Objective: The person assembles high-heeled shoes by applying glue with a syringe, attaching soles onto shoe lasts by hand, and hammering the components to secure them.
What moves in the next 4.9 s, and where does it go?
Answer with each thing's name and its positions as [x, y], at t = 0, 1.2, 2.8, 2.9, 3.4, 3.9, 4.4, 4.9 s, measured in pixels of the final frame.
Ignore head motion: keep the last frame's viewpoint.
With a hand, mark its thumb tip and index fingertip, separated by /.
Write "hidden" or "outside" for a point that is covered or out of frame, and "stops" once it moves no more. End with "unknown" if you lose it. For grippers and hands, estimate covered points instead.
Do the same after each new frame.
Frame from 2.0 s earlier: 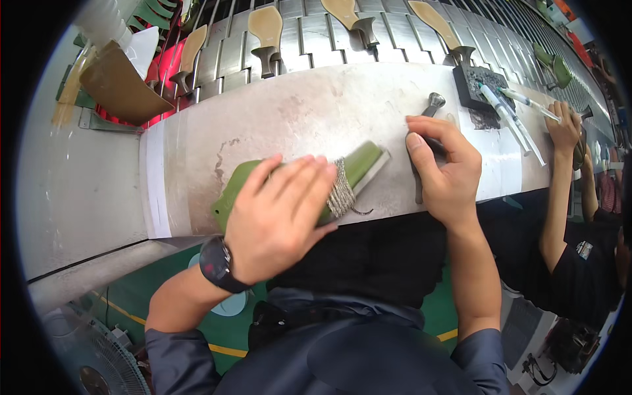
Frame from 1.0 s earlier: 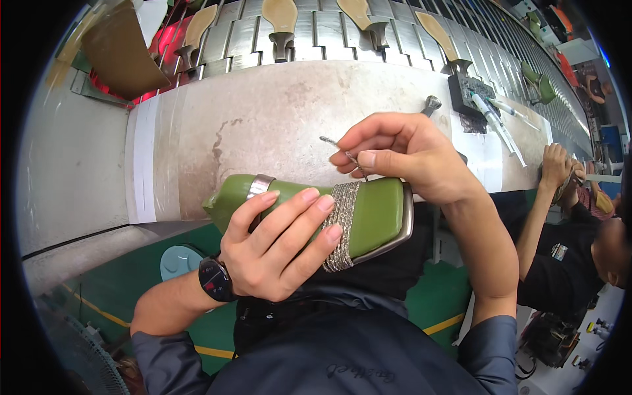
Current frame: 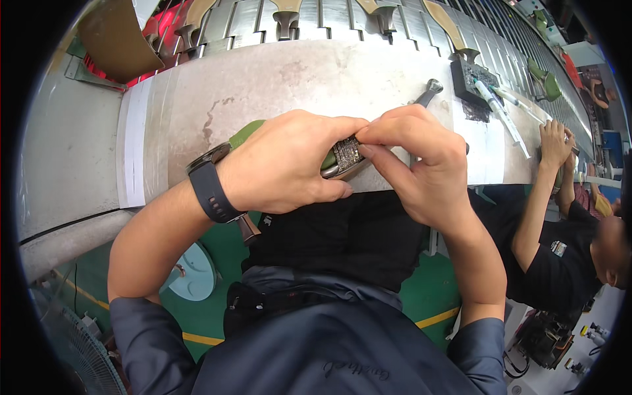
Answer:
high-heeled shoe on green last: [291, 158] [313, 156] [301, 164] stops
cobbler's hammer: [431, 104] [431, 104] [473, 158] [469, 162] [462, 166] [470, 166] [467, 172] [439, 202]
left hand: [341, 184]/[367, 131] [337, 188]/[370, 132] [343, 177]/[375, 136] [343, 179]/[370, 142] [340, 178]/[353, 142] [342, 177]/[360, 141] [347, 179]/[357, 143] [348, 177]/[372, 143]
right hand: [370, 145]/[367, 133] [355, 173]/[371, 156] [448, 115]/[428, 117] [430, 128]/[420, 126] [384, 121]/[395, 126] [397, 124]/[400, 128] [391, 126]/[395, 130] [361, 154]/[378, 137]

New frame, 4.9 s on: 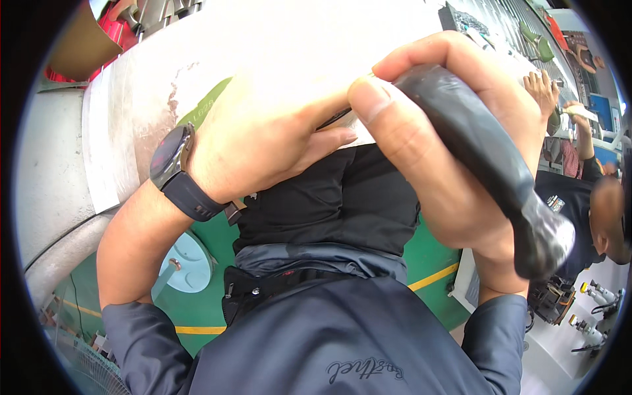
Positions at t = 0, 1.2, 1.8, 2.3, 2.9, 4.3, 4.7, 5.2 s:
high-heeled shoe on green last: [281, 118] [302, 106] [290, 105] [297, 111] [318, 97] [305, 94] [304, 100] [289, 110]
cobbler's hammer: [474, 148] [434, 56] [434, 56] [432, 72] [468, 124] [428, 82] [393, 153] [381, 172]
left hand: [341, 131]/[366, 86] [330, 137]/[351, 94] [346, 152]/[353, 92] [339, 137]/[360, 79] [335, 130]/[355, 46] [330, 136]/[351, 51] [321, 127]/[352, 48] [303, 96]/[308, 66]
right hand: [364, 88]/[382, 70] [358, 111]/[351, 63] [341, 130]/[341, 68] [428, 79]/[447, 71] [442, 113]/[480, 81] [393, 128]/[392, 78] [348, 169]/[356, 125] [338, 178]/[356, 126]

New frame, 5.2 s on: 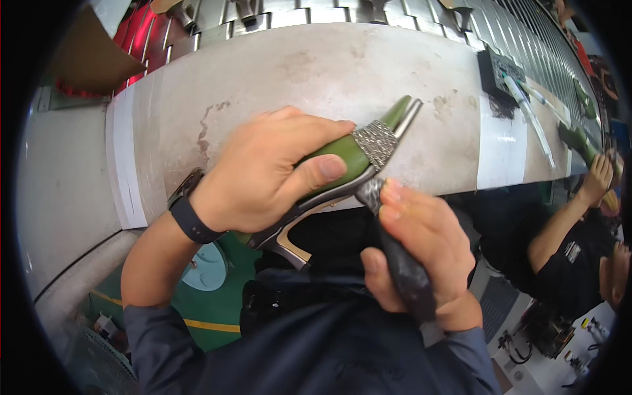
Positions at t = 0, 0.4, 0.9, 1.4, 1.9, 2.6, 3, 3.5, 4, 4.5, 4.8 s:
high-heeled shoe on green last: [326, 173] [327, 170] [329, 171] [343, 159] [342, 157] [387, 143] [369, 204] [289, 231] [293, 176] [294, 171] [288, 172]
cobbler's hammer: [403, 265] [343, 279] [355, 282] [456, 202] [465, 180] [541, 311] [574, 319] [408, 305] [417, 233] [413, 278] [393, 323]
left hand: [341, 166]/[346, 122] [343, 159]/[345, 124] [337, 150]/[340, 110] [354, 186]/[376, 110] [355, 191]/[382, 112] [454, 207]/[515, 7] [420, 218]/[534, 129] [356, 296]/[274, 315] [353, 235]/[319, 230] [332, 225]/[328, 226] [347, 229]/[324, 226]
right hand: [365, 246]/[388, 209] [321, 253]/[329, 229] [316, 263]/[321, 232] [415, 196]/[430, 155] [441, 171]/[435, 135] [505, 391]/[566, 289] unknown

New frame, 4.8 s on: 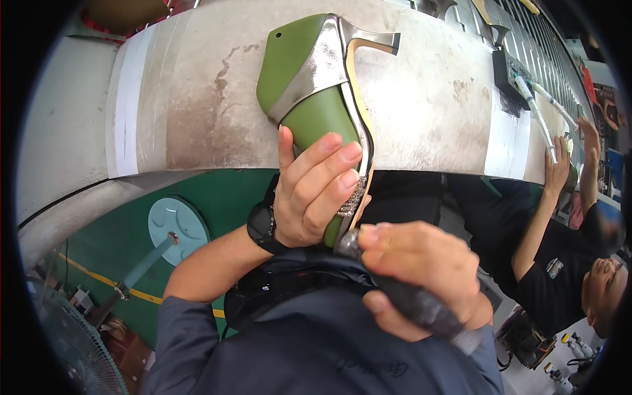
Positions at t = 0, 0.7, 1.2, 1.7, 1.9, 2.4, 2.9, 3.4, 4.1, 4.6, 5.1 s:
high-heeled shoe on green last: [316, 118] [316, 120] [319, 122] [320, 123] [321, 118] [255, 92] [327, 133] [354, 133] [371, 123] stops
cobbler's hammer: [410, 296] [448, 238] [453, 144] [449, 104] [451, 110] [456, 107] stops
glue syringe with green tip: [529, 102] [529, 102] [529, 102] [529, 102] [529, 102] [529, 102] [529, 102] [529, 102] [471, 195] [468, 183] [471, 182]
left hand: [366, 191]/[352, 175] [348, 193]/[349, 196] [359, 208]/[361, 213] [360, 212]/[362, 217] [345, 200]/[356, 196] [282, 84]/[296, 13] [281, 66]/[322, 80] [351, 90]/[356, 77] [404, 108]/[370, 76] [411, 109]/[370, 77] [410, 108]/[368, 77]
right hand: [370, 286]/[373, 255] [413, 226]/[414, 176] [419, 100]/[399, 98] [396, 64]/[382, 60] [404, 95]/[396, 85] unknown

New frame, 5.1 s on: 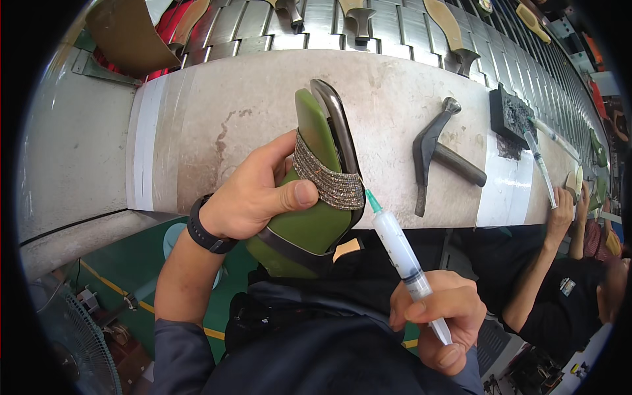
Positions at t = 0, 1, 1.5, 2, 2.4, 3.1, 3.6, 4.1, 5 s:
high-heeled shoe on green last: [316, 193] [311, 190] [310, 191] [308, 191] [295, 194] [294, 202] [150, 158] [115, 137] [115, 137]
glue syringe with green tip: [402, 257] [396, 261] [395, 266] [392, 269] [527, 185] [523, 150] stops
tan sole with heel: [449, 32] [449, 32] [449, 32] [449, 32] [449, 32] [449, 32] [449, 32] [480, 54] outside
left hand: [319, 190]/[331, 136] [312, 188]/[325, 135] [314, 186]/[327, 134] [312, 183]/[324, 133] [298, 174]/[317, 132] [215, 171]/[291, 156] [122, 186]/[126, 152] [128, 188]/[94, 157] [331, 133]/[337, 85]
right hand: [452, 370]/[415, 306] [447, 365]/[409, 310] [431, 344]/[400, 309] [429, 348]/[397, 311] [545, 208]/[527, 169] [310, 275]/[349, 233] [294, 229]/[306, 181] [449, 23]/[457, 22] outside

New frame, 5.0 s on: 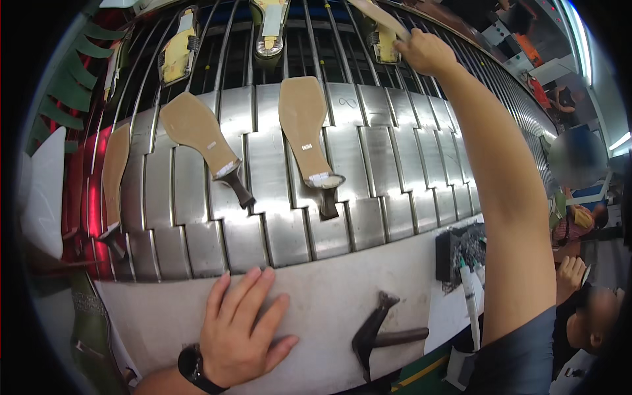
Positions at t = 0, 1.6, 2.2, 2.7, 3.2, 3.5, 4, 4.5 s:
tan sole with heel: [383, 18] [285, 368] [283, 358] [283, 343] [295, 346] [327, 393] outside outside
green last with rhinestone upper: [385, 41] [154, 276] [178, 291] [178, 271] [197, 254] [210, 248] [286, 287] [287, 319]
left hand: [285, 335]/[277, 298] [121, 391]/[123, 351] [204, 362]/[144, 312] outside/[159, 365] unknown
right hand: [395, 39]/[415, 32] [356, 377]/[339, 335] [299, 373]/[310, 372] [289, 362]/[308, 368] [325, 375]/[332, 367] outside/[342, 387] outside outside

